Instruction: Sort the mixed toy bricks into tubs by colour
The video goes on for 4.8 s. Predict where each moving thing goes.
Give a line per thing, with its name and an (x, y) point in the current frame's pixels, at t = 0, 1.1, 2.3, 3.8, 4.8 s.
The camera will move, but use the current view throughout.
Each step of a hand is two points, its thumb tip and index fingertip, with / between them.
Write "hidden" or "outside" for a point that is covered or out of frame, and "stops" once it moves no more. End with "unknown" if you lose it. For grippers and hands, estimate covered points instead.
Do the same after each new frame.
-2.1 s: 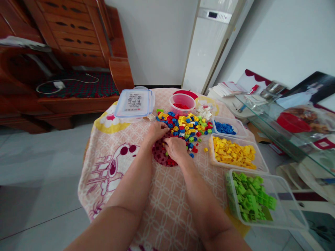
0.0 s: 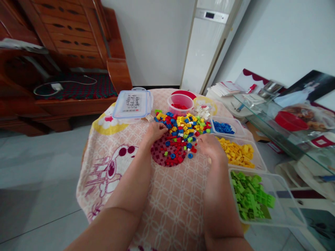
clear tub of green bricks: (263, 197) (263, 197) (257, 199) (224, 182) (222, 180)
left hand: (167, 129)/(166, 133) (166, 129)/(166, 132) (163, 138)/(167, 136) (166, 140)/(170, 132) (173, 140)/(173, 131)
right hand: (199, 140)/(199, 144) (216, 131)/(214, 135) (210, 166)/(208, 163) (226, 167)/(222, 156) (225, 165)/(222, 155)

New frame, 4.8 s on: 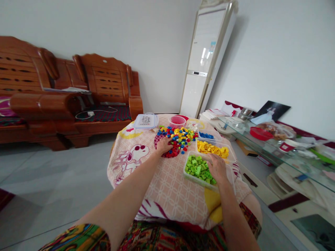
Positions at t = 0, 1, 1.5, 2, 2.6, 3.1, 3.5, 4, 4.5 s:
left hand: (171, 146)/(172, 140) (167, 144)/(170, 141) (167, 143)/(170, 139) (183, 148)/(185, 147) (166, 147)/(167, 145) (168, 149)/(171, 147) (188, 157)/(192, 157) (168, 148)/(172, 146) (168, 150)/(173, 148)

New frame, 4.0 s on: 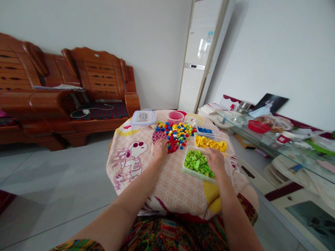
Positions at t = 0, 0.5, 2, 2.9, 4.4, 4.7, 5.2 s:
left hand: (167, 144)/(170, 142) (167, 146)/(171, 144) (179, 139)/(181, 140) (176, 143)/(180, 141) (176, 147)/(179, 146) (185, 147)/(188, 146) (177, 145)/(183, 140)

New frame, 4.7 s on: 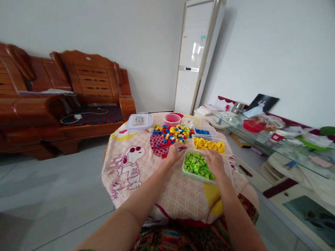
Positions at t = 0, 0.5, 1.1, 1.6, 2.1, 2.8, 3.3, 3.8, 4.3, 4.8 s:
left hand: (184, 150)/(187, 148) (176, 147)/(181, 143) (175, 149)/(179, 147) (186, 151)/(188, 149) (179, 146)/(182, 144) (183, 145)/(186, 144) (190, 146)/(192, 147) (186, 145)/(186, 147) (191, 149)/(195, 149) (190, 159)/(190, 160)

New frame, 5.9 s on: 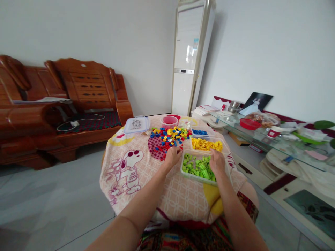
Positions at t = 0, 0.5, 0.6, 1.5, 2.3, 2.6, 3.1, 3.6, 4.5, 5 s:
left hand: (180, 152)/(183, 153) (180, 151)/(184, 149) (181, 154)/(184, 155) (178, 137)/(176, 131) (169, 146)/(170, 147) (163, 144)/(166, 141) (172, 144)/(172, 139) (190, 143)/(193, 138) (158, 145)/(159, 144) (160, 147)/(160, 146)

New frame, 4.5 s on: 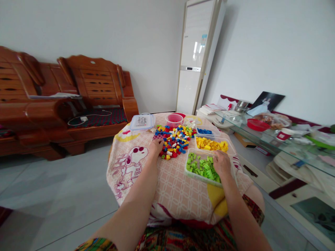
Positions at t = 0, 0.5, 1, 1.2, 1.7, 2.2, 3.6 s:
left hand: (162, 142)/(163, 142) (165, 145)/(165, 143) (164, 138)/(166, 136) (183, 139)/(184, 137) (181, 140)/(182, 138) (166, 145)/(166, 145) (183, 143)/(186, 139)

